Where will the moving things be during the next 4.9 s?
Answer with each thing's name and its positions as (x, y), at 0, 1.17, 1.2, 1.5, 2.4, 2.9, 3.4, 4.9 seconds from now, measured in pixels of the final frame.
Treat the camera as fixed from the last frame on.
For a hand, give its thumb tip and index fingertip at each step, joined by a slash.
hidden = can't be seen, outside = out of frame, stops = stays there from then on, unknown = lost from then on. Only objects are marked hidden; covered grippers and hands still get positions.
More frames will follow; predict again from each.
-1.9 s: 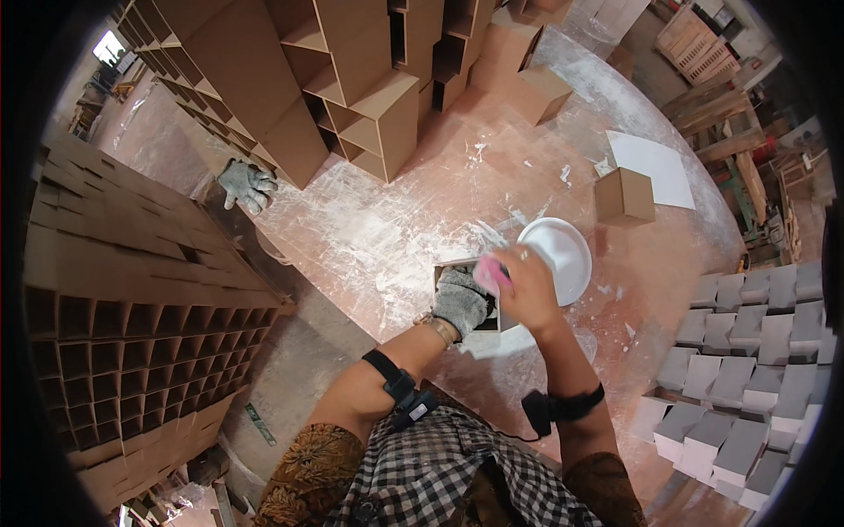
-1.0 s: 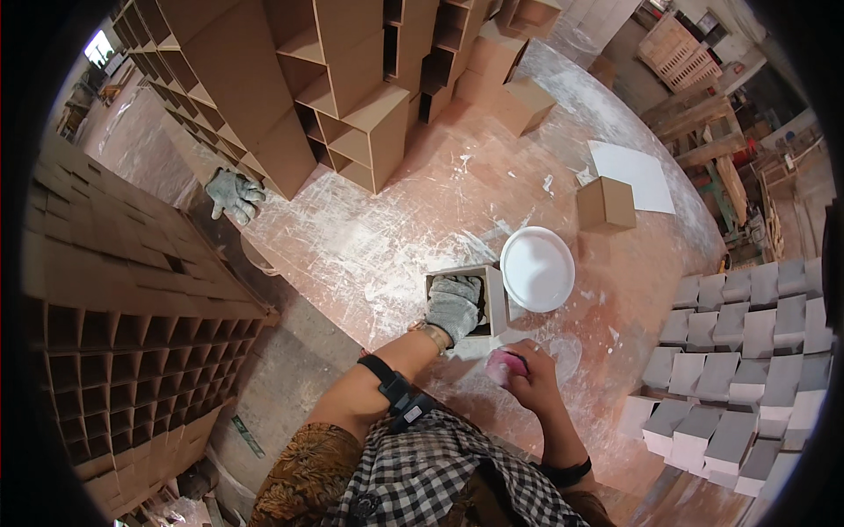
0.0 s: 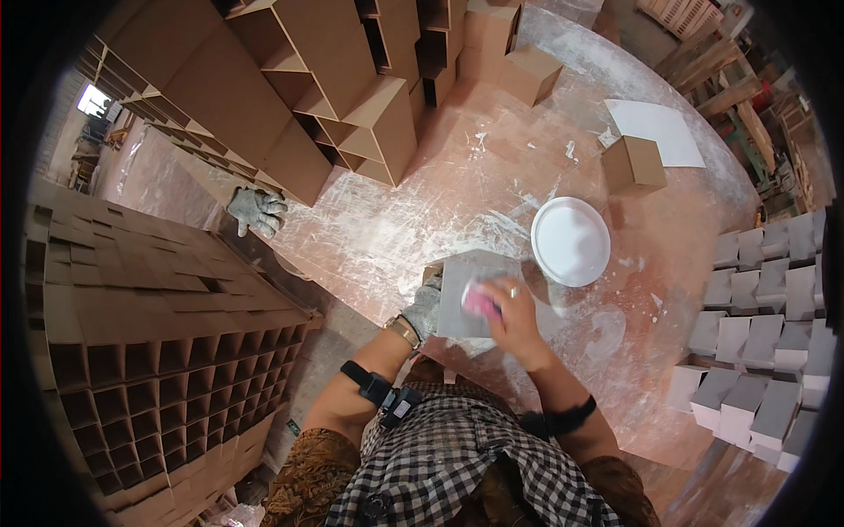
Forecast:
white-painted wooden box: (468, 294) (479, 304) (480, 304) (480, 300) (478, 306) (485, 288) (439, 265) (443, 255)
pink sponge applicator: (480, 302) (494, 341) (494, 327) (483, 328) (471, 258) (566, 354) (558, 338) (596, 354)
left hand: (470, 294)/(475, 278) (473, 298)/(482, 289) (471, 294)/(482, 287) (478, 295)/(483, 287) (482, 284)/(486, 268) (470, 295)/(470, 273) (420, 281)/(426, 253) (455, 278)/(452, 238)
right hand: (488, 309)/(481, 287) (501, 340)/(496, 320) (502, 326)/(496, 305) (487, 323)/(483, 304) (475, 269)/(471, 247) (572, 347)/(568, 334) (580, 322)/(570, 311) (625, 338)/(618, 325)

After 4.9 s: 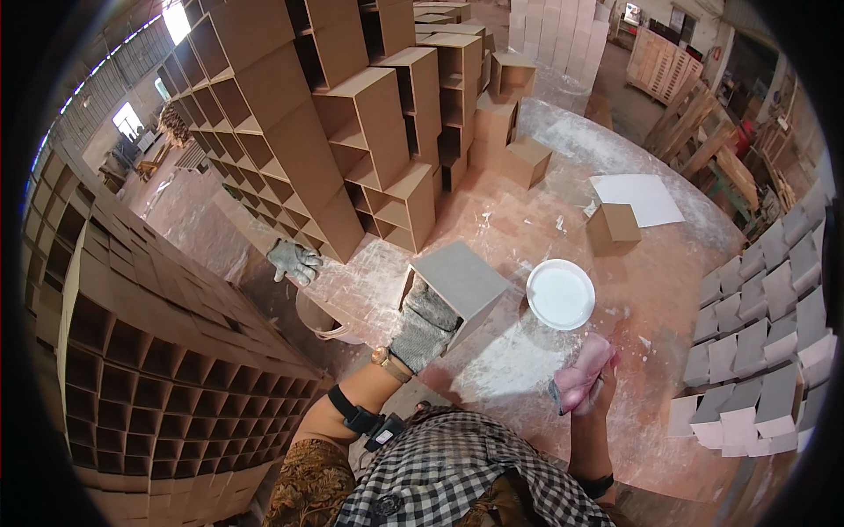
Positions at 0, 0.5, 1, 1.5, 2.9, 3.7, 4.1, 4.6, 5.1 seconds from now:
white-painted wooden box: (454, 292) (448, 329) (454, 321) (431, 315) (496, 332) hidden hidden hidden (808, 392)
pink sponge applicator: (582, 373) (555, 393) (557, 408) (560, 408) (561, 465) outside outside outside (630, 526)
left hand: (462, 311)/(460, 279) (427, 316)/(417, 313) (453, 314)/(442, 312) (435, 316)/(431, 316) (484, 374)/(497, 361) unknown
right hand: (605, 356)/(597, 345) (575, 374)/(564, 370) (576, 389)/(565, 385) (576, 391)/(566, 386) (587, 459)/(581, 456) outside outside outside outside

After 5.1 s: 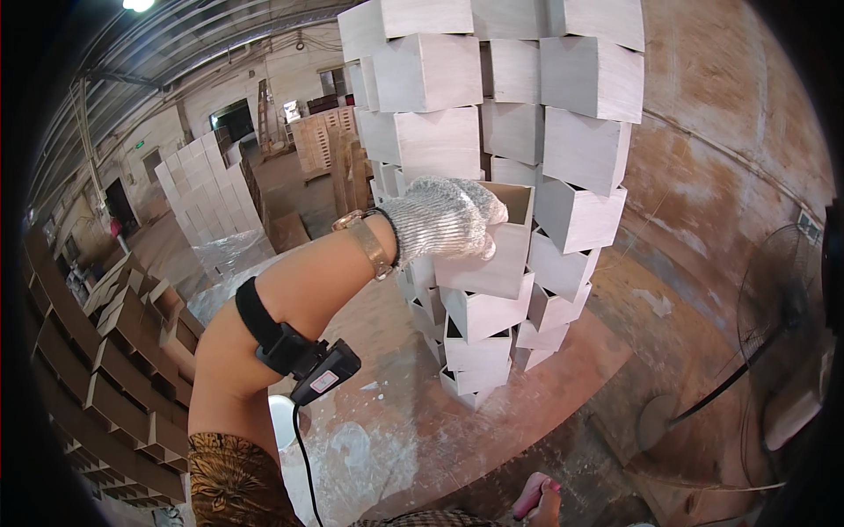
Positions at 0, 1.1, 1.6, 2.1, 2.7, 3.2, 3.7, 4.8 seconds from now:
pink sponge applicator: (531, 495) (478, 479) (450, 475) (454, 493) (441, 485) (393, 477) (319, 443) (314, 422)
brown wooden box: (281, 343) (281, 343) (281, 343) (270, 354) (254, 370) (250, 487) (248, 475) (242, 474)
left hand: (489, 250)/(484, 224) (285, 382)/(282, 380) (283, 351)/(268, 341) (295, 357)/(300, 328) (254, 394)/(251, 386) (250, 506)/(247, 499) (248, 491)/(249, 487) (224, 481)/(237, 473)
right hand: (559, 480)/(534, 503) (484, 453)/(480, 457) (460, 452)/(451, 480) (473, 470)/(457, 493) (447, 459)/(442, 461) (395, 459)/(385, 458) (305, 429)/(309, 429) (300, 410)/(306, 410)

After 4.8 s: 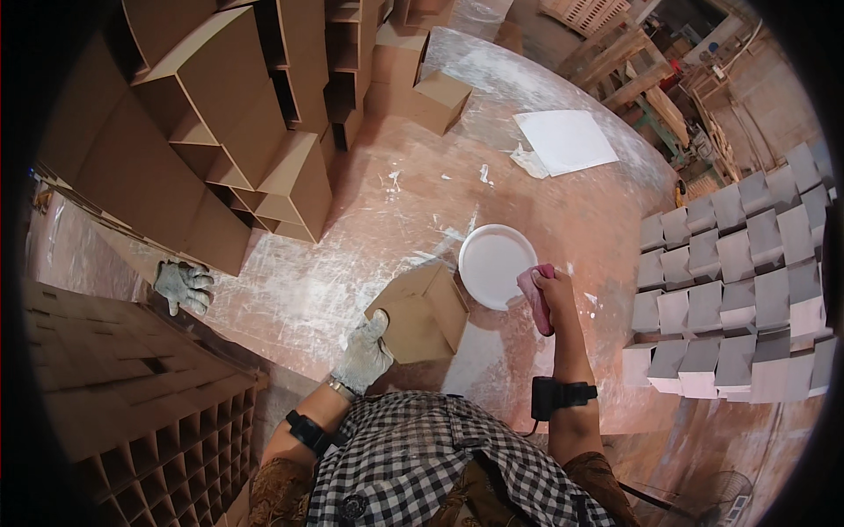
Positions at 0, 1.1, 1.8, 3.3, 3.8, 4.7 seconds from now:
pink sponge applicator: (537, 296) (535, 296) (533, 344) (454, 302) (435, 305) (435, 321)
right hand: (534, 273)/(533, 273) (527, 277)/(531, 276) (542, 324)/(534, 314) (456, 280)/(463, 282) (436, 302)/(434, 294) (424, 307)/(424, 311)

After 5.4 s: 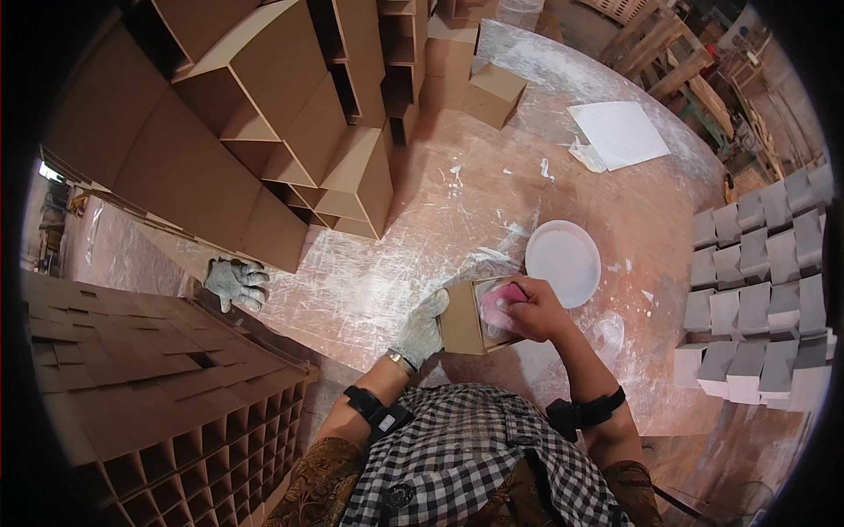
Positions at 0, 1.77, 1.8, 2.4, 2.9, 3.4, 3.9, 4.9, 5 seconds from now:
pink sponge applicator: (500, 307) (480, 324) (480, 331) (478, 331) (479, 331) (480, 335) (540, 325) (511, 333) (511, 337)
right hand: (501, 302)/(498, 296) (491, 329)/(479, 315) (492, 336)/(478, 323) (490, 343)/(474, 331) (482, 340)/(470, 329) (493, 344)/(470, 331) (528, 349)/(513, 341) (517, 342)/(509, 321) (517, 344)/(507, 325)

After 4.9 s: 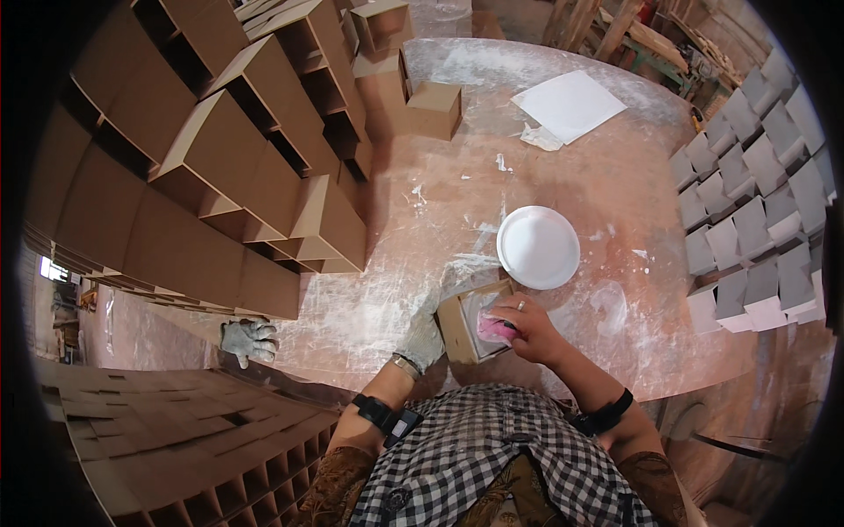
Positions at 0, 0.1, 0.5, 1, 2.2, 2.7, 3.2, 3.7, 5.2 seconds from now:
pink sponge applicator: (497, 325) (497, 329) (491, 306) (516, 300) (487, 318) (502, 326) (481, 322) (484, 312) (497, 332)
brown wooden box: (475, 323) (476, 325) (477, 328) (479, 324) (479, 331) (485, 336) (487, 342) (492, 343) (488, 325)
left hand: (437, 294)/(459, 292) (442, 296)/(459, 290) (450, 312)/(457, 299) (443, 310)/(457, 303) (455, 322)/(455, 306) (450, 319)/(459, 307) (450, 322)/(458, 308) (454, 321)/(463, 308) (456, 298)/(472, 297)
right hand: (507, 333)/(490, 315) (506, 335)/(489, 319) (498, 307)/(489, 289) (511, 280)/(518, 278) (482, 298)/(482, 293) (508, 325)/(492, 314) (492, 322)/(469, 312) (497, 312)/(479, 301) (511, 338)/(490, 323)

